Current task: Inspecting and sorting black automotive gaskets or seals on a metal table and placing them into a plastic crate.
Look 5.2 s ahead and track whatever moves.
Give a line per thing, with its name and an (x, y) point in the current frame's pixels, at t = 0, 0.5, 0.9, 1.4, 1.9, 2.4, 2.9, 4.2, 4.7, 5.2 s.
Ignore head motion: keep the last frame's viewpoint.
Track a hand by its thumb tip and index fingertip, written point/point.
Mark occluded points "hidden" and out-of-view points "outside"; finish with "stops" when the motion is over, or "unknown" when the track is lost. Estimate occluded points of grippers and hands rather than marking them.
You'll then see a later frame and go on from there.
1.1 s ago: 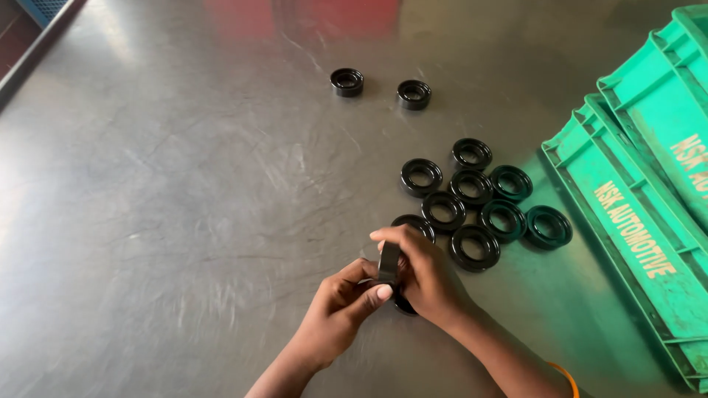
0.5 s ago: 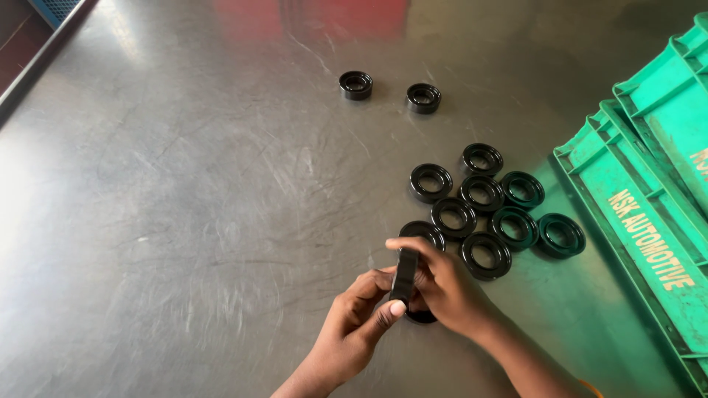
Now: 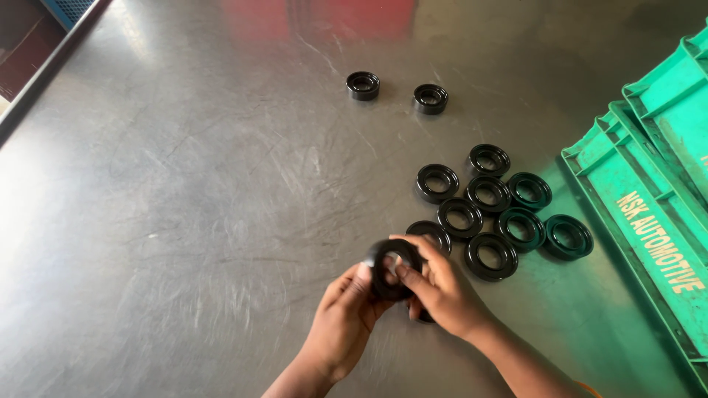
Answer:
black ring seal: (394, 269) (360, 287) (443, 295) (435, 292) (438, 305) (438, 257) (441, 253) (534, 252) (535, 257) outside
black ring seal: (425, 310) hidden hidden hidden hidden hidden hidden (517, 262) (511, 259) outside
black ring seal: (427, 240) (427, 240) (427, 240) (427, 240) (427, 240) hidden hidden (509, 271) (496, 259) outside
black ring seal: (491, 256) (491, 256) (537, 257) (585, 258) (584, 230) (541, 232) outside hidden hidden hidden
black ring seal: (568, 237) (568, 237) (568, 237) (568, 237) (588, 244) (615, 253) (651, 266) hidden hidden hidden
black ring seal: (520, 229) (520, 229) (520, 229) (520, 229) (520, 229) (568, 240) (641, 256) hidden hidden hidden
black ring seal: (437, 182) (437, 182) (437, 182) (437, 182) (437, 182) (437, 182) (437, 182) (437, 182) (432, 191) (461, 227)
black ring seal: (459, 218) (459, 218) (459, 218) (459, 218) (459, 218) (459, 218) (459, 218) (459, 218) (459, 218) (463, 235)
left hand: (373, 271)/(399, 268) (312, 258)/(373, 254) (447, 296)/(432, 259) (452, 333)/(444, 293) (457, 330)/(448, 321) (449, 291)/(449, 263) (440, 287)/(465, 250) (462, 232)/(459, 197) (435, 206)/(427, 196) (470, 261)/(461, 245)
right hand: (407, 267)/(392, 236) (389, 301)/(377, 281) (447, 243)/(452, 236) (570, 288)/(571, 256) (561, 250)/(567, 215) (507, 262)/(502, 216) outside/(706, 217) (512, 299)/(513, 239) (496, 279)/(509, 229) outside

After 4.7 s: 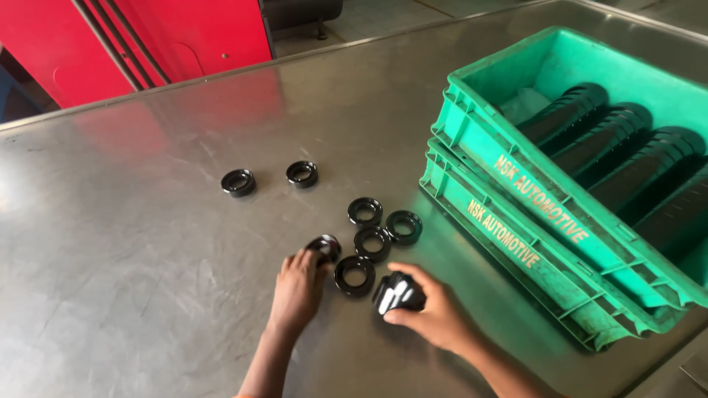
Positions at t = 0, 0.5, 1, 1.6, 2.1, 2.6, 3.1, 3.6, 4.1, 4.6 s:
black ring seal: (403, 294) (547, 64) (522, 115) (517, 111) (516, 111) (516, 111) (516, 111) (516, 111) hidden hidden
black ring seal: (395, 296) (534, 71) (527, 99) (520, 124) hidden hidden hidden hidden hidden hidden
black ring seal: (386, 298) (528, 75) (526, 103) (524, 129) hidden hidden hidden hidden hidden hidden
black ring seal: (323, 250) (359, 273) (385, 241) (383, 243) (387, 238) (377, 243) (409, 237) outside (541, 112) hidden
black ring seal: (354, 275) (362, 281) hidden hidden hidden hidden (406, 243) (677, 71) (534, 117) hidden
black ring seal: (372, 243) (372, 243) hidden hidden hidden hidden (405, 260) (647, 90) (526, 125) hidden
black ring seal: (365, 212) (365, 212) (365, 212) (365, 212) (365, 212) (365, 212) (393, 206) (420, 237) stops
black ring seal: (403, 227) (403, 227) (403, 227) (403, 227) (403, 227) (403, 227) (403, 227) (403, 227) (417, 230) (417, 242)
left hand: (328, 264)/(319, 255) (374, 302)/(363, 290) (399, 261)/(388, 243) (398, 268)/(386, 261) (395, 265)/(387, 254) (357, 229)/(368, 214) (390, 229)/(395, 214) (433, 266)/(431, 248) (427, 256)/(421, 237) (390, 221)/(381, 207)
right hand: (388, 319)/(390, 268) (516, 78)/(551, 37) (493, 110)/(516, 109) (506, 111)/(514, 99) (492, 72)/(504, 80) (370, 261)/(366, 215) (396, 257)/(398, 203) (669, 77)/(693, 13) (518, 98)/(526, 95) (432, 179)/(415, 169)

